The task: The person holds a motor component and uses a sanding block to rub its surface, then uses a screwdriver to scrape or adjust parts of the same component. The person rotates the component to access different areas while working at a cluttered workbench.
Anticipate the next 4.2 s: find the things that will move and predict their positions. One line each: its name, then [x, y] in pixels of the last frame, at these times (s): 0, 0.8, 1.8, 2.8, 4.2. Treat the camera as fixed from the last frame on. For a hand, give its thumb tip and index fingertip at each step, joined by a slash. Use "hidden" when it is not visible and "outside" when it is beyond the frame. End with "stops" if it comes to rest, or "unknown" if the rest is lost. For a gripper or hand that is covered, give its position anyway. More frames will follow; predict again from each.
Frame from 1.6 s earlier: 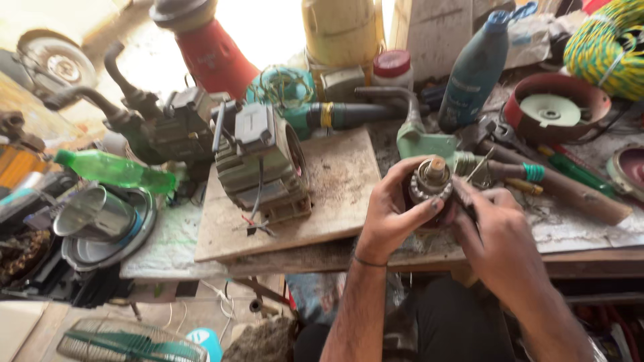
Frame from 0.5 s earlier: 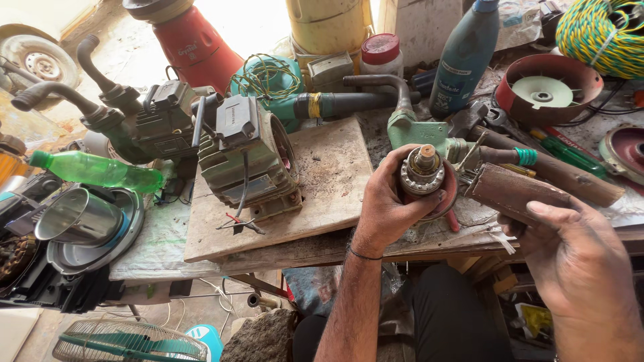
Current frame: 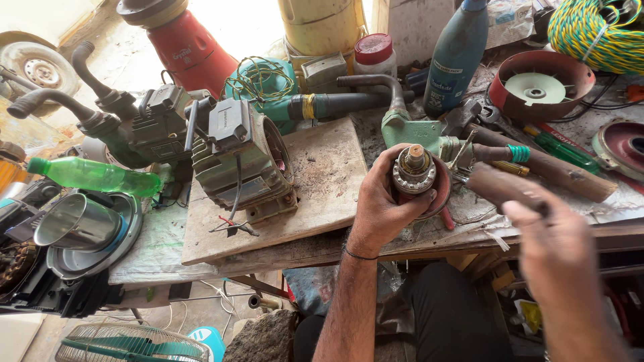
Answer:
motor rotor with shaft and bearing: [416, 176] [410, 175] [409, 177] [402, 175] [414, 176]
brown sanding block: [506, 189] [445, 188] [440, 182] [429, 184] [438, 188]
left hand: [433, 196]/[417, 149] [422, 197]/[417, 145] [426, 195]/[408, 150] [420, 190]/[401, 154] [423, 193]/[402, 146]
right hand: [515, 203]/[511, 180] [439, 202]/[439, 166] [442, 200]/[434, 160] [433, 204]/[430, 146] [444, 208]/[443, 149]

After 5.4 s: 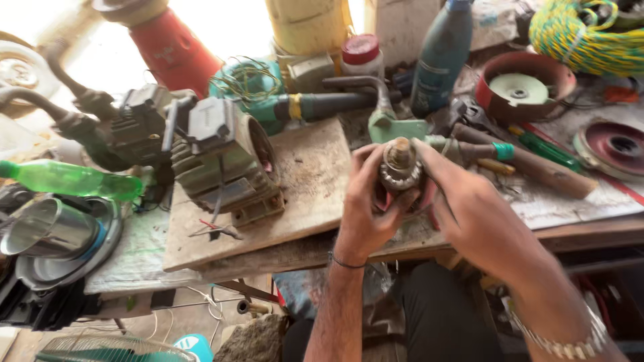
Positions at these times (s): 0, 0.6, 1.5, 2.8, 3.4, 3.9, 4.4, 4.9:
brown sanding block: [439, 191] [440, 188] [426, 151] [428, 153] [430, 169] [428, 157] [431, 153] [435, 167]
left hand: [418, 191]/[397, 143] [409, 198]/[394, 151] [424, 190]/[397, 144] [426, 193]/[403, 145] [415, 199]/[404, 150] [417, 197]/[404, 143] [435, 183]/[395, 148] [422, 194]/[407, 150]
right hand: [437, 200]/[426, 148] [441, 199]/[415, 142] [438, 192]/[426, 134] [433, 182]/[422, 131] [439, 201]/[429, 145] [440, 204]/[427, 145] [443, 202]/[432, 140] [445, 208]/[434, 149]

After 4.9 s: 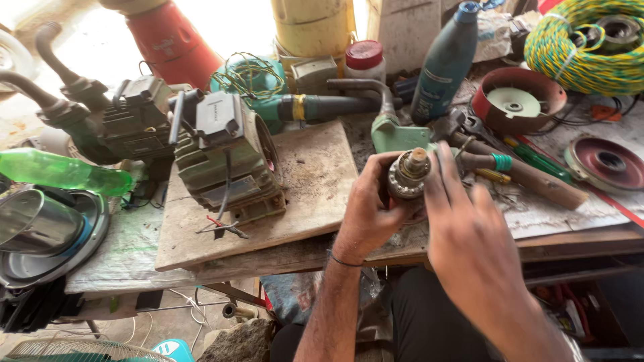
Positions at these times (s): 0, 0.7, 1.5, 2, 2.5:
motor rotor with shaft and bearing: [409, 178] [410, 176] [417, 177] [419, 176] [421, 174]
brown sanding block: [436, 173] [437, 167] [451, 178] [450, 169] [459, 171]
left hand: [420, 199]/[408, 156] [424, 198]/[400, 157] [435, 198]/[405, 157] [440, 201]/[407, 162] [439, 201]/[407, 160]
right hand: [444, 214]/[436, 156] [441, 214]/[436, 156] [453, 209]/[455, 155] [442, 206]/[447, 150] [443, 215]/[441, 152]

